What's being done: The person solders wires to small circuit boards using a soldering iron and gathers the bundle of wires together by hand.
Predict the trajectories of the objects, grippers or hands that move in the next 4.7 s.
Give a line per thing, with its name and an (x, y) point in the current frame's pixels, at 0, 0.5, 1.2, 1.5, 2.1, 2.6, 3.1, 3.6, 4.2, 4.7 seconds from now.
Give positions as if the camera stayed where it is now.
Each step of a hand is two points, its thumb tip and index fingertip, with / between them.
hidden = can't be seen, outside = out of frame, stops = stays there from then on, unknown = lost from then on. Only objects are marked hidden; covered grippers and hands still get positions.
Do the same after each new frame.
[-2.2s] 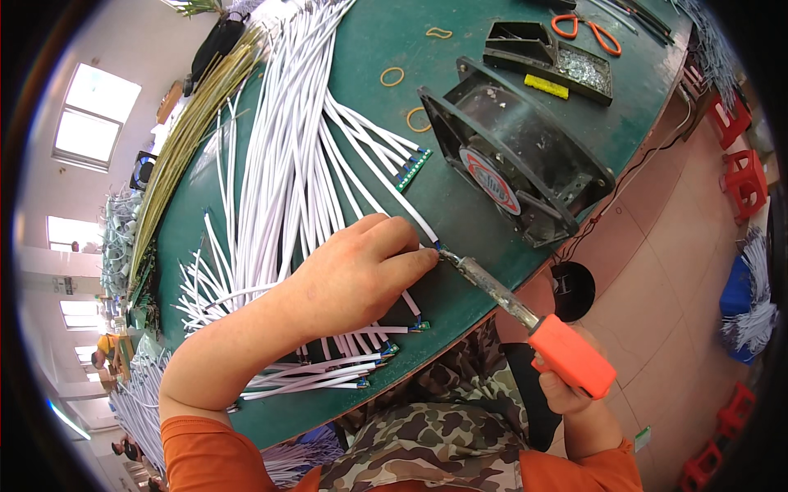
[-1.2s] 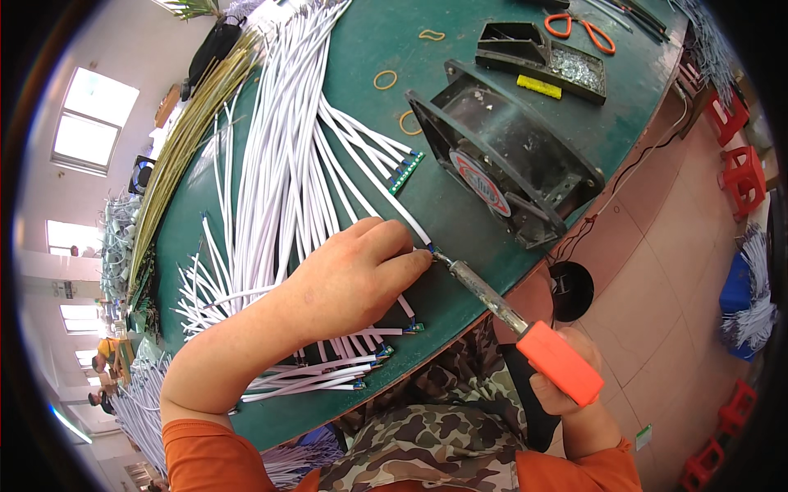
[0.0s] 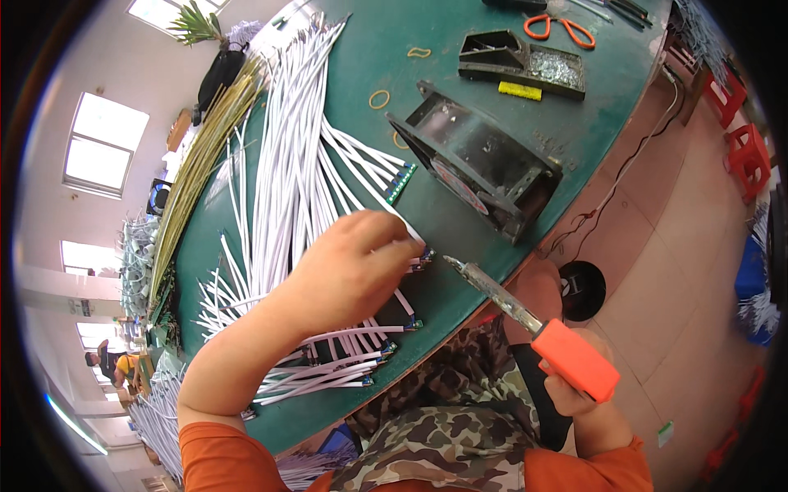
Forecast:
orange soldering gun: (553, 341) (566, 356) (578, 379) (583, 379) (606, 393) (587, 374) (555, 387) (548, 378) (560, 391) (590, 376)
green circuit board strip with long white wires: (373, 165) (373, 165) (377, 167) (402, 214) (394, 240) stops
white wire with small circuit board: (412, 235) (381, 297) (376, 302) (376, 302) hidden hidden hidden hidden hidden hidden
short white wire: hidden hidden hidden hidden hidden hidden (229, 399) (172, 371) (284, 332) (384, 317)
left hand: (390, 271)/(418, 252) (365, 297)/(363, 273) (355, 168)/(375, 154) (378, 211)/(398, 191) (328, 272)/(360, 247) (217, 410)/(212, 403) (253, 405)/(245, 405) (177, 378)/(167, 376) (252, 346)/(263, 340) (370, 325)/(394, 289)
right hand: (544, 375)/(548, 359) (549, 396)/(560, 361) (563, 412)/(568, 396) (555, 420)/(574, 387) (570, 437)/(580, 402) (566, 418)/(571, 379) (544, 427)/(548, 390) (539, 417)/(542, 385) (542, 427)/(546, 415) (563, 422)/(573, 390)

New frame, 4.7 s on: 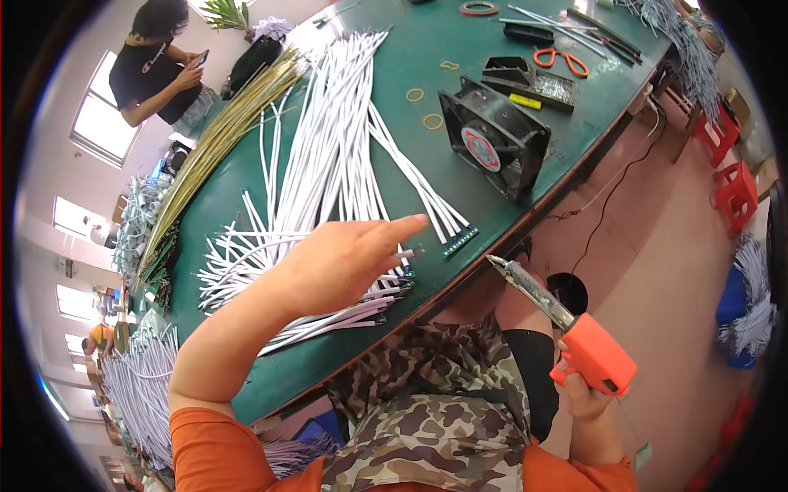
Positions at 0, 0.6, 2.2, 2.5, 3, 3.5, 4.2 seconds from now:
orange soldering gun: (581, 333) (562, 324) (543, 326) (540, 324) (539, 326) (549, 325) (609, 312)
short white wire: (405, 255) hidden hidden hidden hidden hidden (361, 268)
left hand: (391, 263)/(417, 229) (418, 281)/(437, 260) (417, 286)/(438, 264) (419, 284)/(438, 264) (419, 284)/(437, 265) (420, 284)/(438, 263) (223, 279)/(224, 261)
right hand: (559, 379)/(566, 349) (552, 360)/(553, 341) (540, 348)/(542, 339) (541, 350)/(545, 316) (534, 350)/(550, 315) (549, 342)/(546, 339) (592, 352)/(590, 329)

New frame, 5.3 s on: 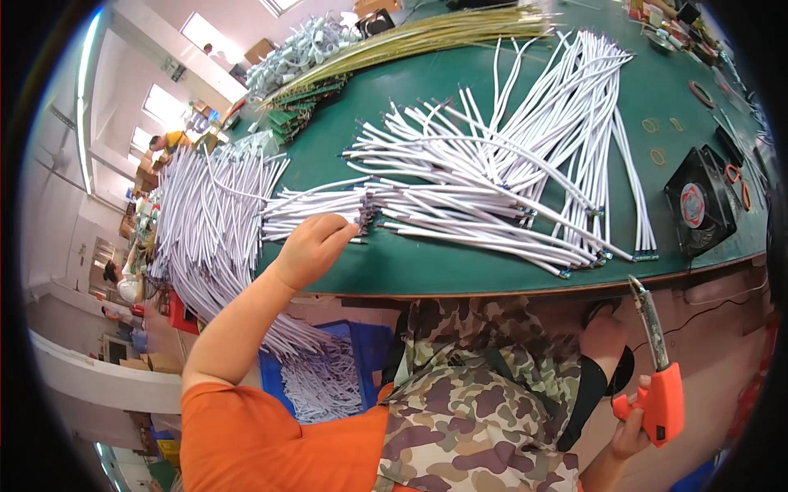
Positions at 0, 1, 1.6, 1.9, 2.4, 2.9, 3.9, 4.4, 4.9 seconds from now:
orange soldering gun: (664, 380) (656, 394) (648, 380) (649, 373) (646, 368) (648, 366) (648, 365) (648, 363) hidden
short white wire: (350, 239) (614, 259) hidden hidden hidden hidden hidden hidden hidden
left hand: (340, 240)/(355, 228) (618, 260)/(641, 250) (611, 264)/(629, 264) stops
right hand: (640, 410)/(653, 384) (635, 412)/(634, 410) (629, 399)/(646, 380) (637, 389)/(639, 383) (636, 383)/(639, 378) (630, 382)/(664, 358) (629, 383)/(661, 360) (636, 380)/(663, 358) unknown

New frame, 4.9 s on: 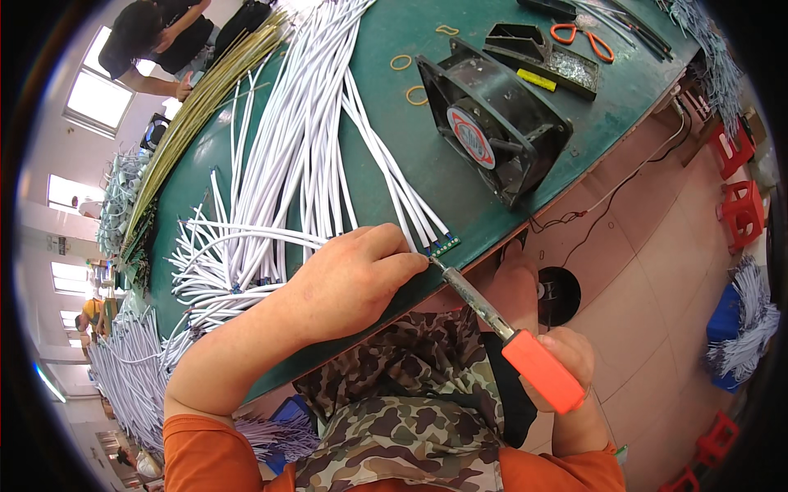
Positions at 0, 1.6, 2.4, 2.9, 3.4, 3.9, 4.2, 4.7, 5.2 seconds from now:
orange soldering gun: hidden (558, 343) (578, 360) (588, 334) (568, 359) (566, 378) (583, 356) (554, 339) (548, 339)
short white wire: hidden hidden hidden (211, 362) (205, 349) (355, 292) (410, 264) hidden hidden
left hand: (396, 279)/(422, 263) (397, 277)/(421, 263) (398, 274)/(416, 261) (211, 378)/(209, 368) (210, 362)/(208, 352) (334, 296)/(365, 285) (400, 265)/(421, 247) (413, 271)/(431, 258) (408, 274)/(428, 258)

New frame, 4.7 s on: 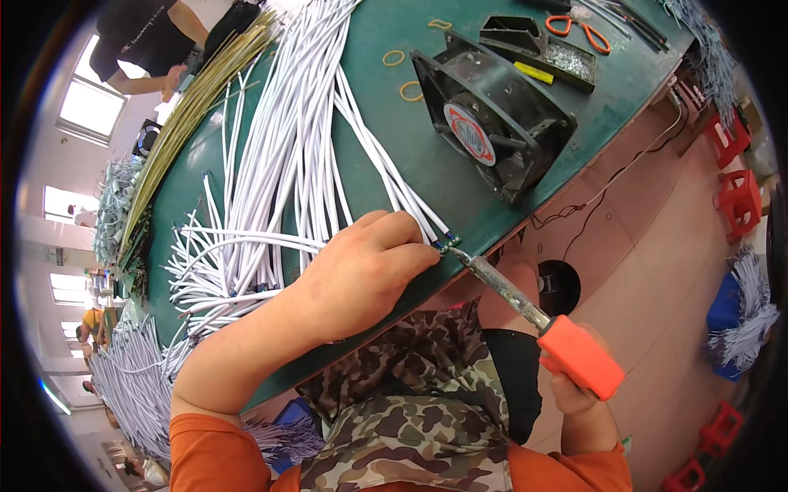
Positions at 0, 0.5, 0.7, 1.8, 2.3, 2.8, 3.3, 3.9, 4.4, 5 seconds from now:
orange soldering gun: (559, 336) (552, 335) (549, 335) (542, 340) (539, 341) (567, 341) (571, 340) (589, 324) (581, 350) (580, 372)
short white wire: hidden hidden hidden hidden hidden hidden hidden (223, 388) (222, 354) (341, 308)
left hand: (413, 272)/(432, 258) (408, 275)/(428, 258) (408, 276)/(428, 257) (409, 274)/(431, 256) (408, 274)/(431, 256) (412, 275)/(429, 259) (406, 274)/(421, 256) (221, 393)/(215, 384) (222, 365)/(217, 360) (333, 321)/(352, 298)
right hand: (549, 371)/(550, 350) (546, 364)/(544, 352) (543, 361)/(540, 351) (534, 374)/(556, 328) (537, 375)/(556, 329) (559, 372)/(559, 360) (554, 376)/(554, 354) (576, 374)/(580, 327) (562, 400)/(572, 352) (557, 405)/(559, 392)

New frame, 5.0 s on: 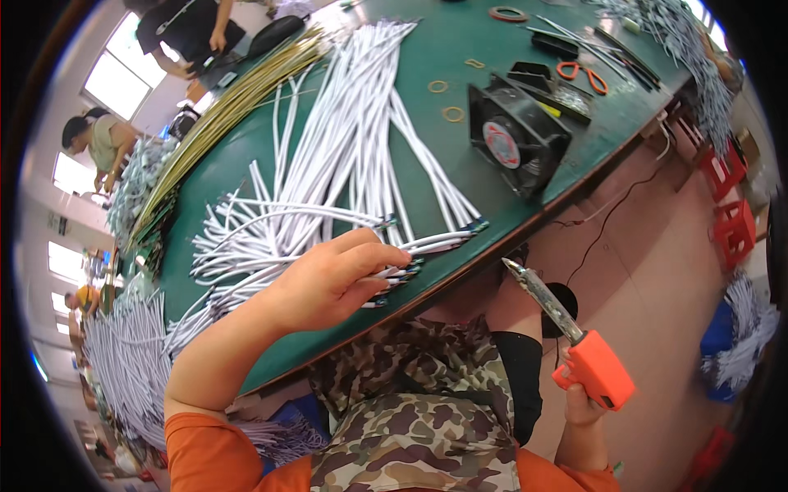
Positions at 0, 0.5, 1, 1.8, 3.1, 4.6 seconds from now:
orange soldering gun: (587, 349) (588, 335) (574, 324) (559, 317) (555, 318) (659, 126)
short white wire: (392, 272) hidden hidden hidden hidden (421, 243)
left hand: (379, 286)/(405, 261) (452, 248)/(471, 235) (456, 244)/(475, 233) (455, 246)/(477, 234) (454, 245)/(477, 234) (382, 294)/(394, 279)
right hand: (569, 380)/(569, 372) (573, 364)/(574, 351) (566, 347)/(567, 336) (557, 332)/(557, 327) (554, 344)/(570, 303) (664, 139)/(660, 136)

